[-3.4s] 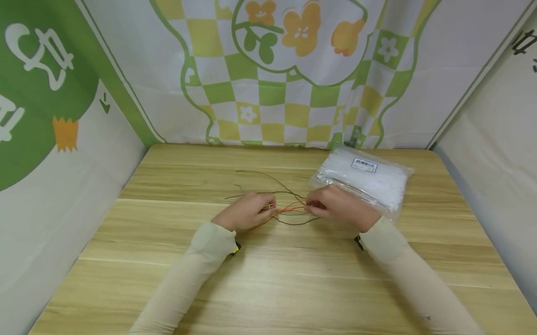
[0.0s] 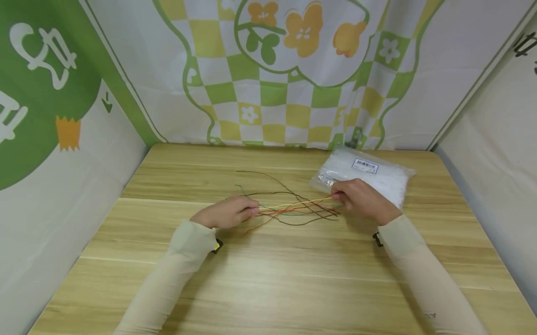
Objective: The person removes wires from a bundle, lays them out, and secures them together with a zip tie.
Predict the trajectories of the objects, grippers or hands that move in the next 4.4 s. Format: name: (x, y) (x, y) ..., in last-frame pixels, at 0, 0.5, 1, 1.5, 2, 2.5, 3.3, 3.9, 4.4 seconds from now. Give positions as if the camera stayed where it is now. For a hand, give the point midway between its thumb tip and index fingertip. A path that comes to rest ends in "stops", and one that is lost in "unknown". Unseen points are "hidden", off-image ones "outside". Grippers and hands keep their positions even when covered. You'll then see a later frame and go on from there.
left hand: (246, 213) (239, 214) (238, 211) (224, 213) (222, 213) (222, 212) (228, 211) (235, 209) (260, 208)
right hand: (325, 197) (330, 197) (330, 199) (329, 200) (330, 201) (330, 203) (322, 207) (321, 204) (301, 207)

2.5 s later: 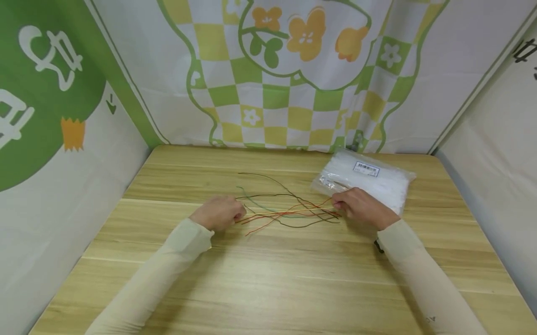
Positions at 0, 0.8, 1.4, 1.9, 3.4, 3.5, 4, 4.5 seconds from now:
left hand: (224, 214) (229, 212) (237, 210) (262, 210) (276, 219) (277, 220) (278, 218) (283, 218)
right hand: (331, 205) (324, 209) (322, 206) (302, 209) (291, 211) (289, 211) (289, 214) (285, 214)

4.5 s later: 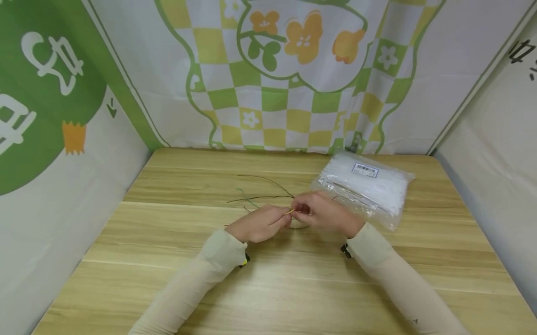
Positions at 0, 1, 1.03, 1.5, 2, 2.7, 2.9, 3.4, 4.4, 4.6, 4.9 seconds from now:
left hand: (283, 219) (277, 224) (277, 224) (268, 221) (253, 219) (246, 216) (245, 215) (243, 213) (239, 211) (242, 211) (245, 213)
right hand: (284, 215) (285, 220) (285, 221) (295, 223) (306, 218) (317, 212) (318, 211) (322, 207) (322, 205) (320, 207) (319, 210)

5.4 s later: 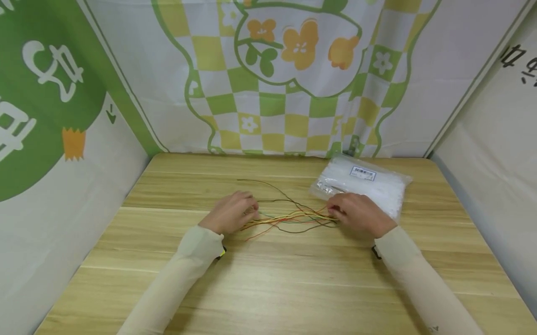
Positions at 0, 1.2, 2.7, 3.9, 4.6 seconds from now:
white zip tie: hidden hidden hidden (312, 220) (309, 256)
left hand: (252, 212) (274, 216) (270, 220) stops
right hand: (321, 211) (339, 196) (341, 192) (307, 215) (302, 249)

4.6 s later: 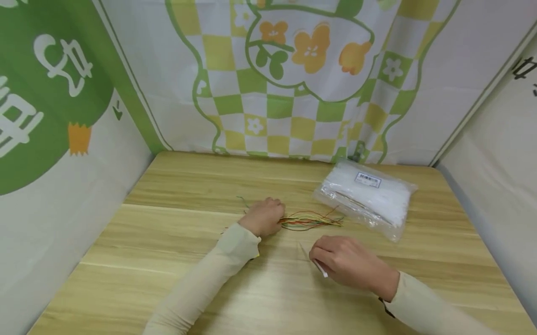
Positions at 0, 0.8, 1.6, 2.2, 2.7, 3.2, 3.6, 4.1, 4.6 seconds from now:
white zip tie: (314, 262) (303, 239) (294, 231) (293, 230) (290, 230) (291, 227) (291, 222) stops
left hand: (272, 221) (272, 222) (274, 207) (277, 204) (278, 203) (282, 204) stops
right hand: (307, 254) (301, 243) (295, 236) (293, 235) (287, 239) (282, 232) (281, 218) (283, 212) (283, 214)

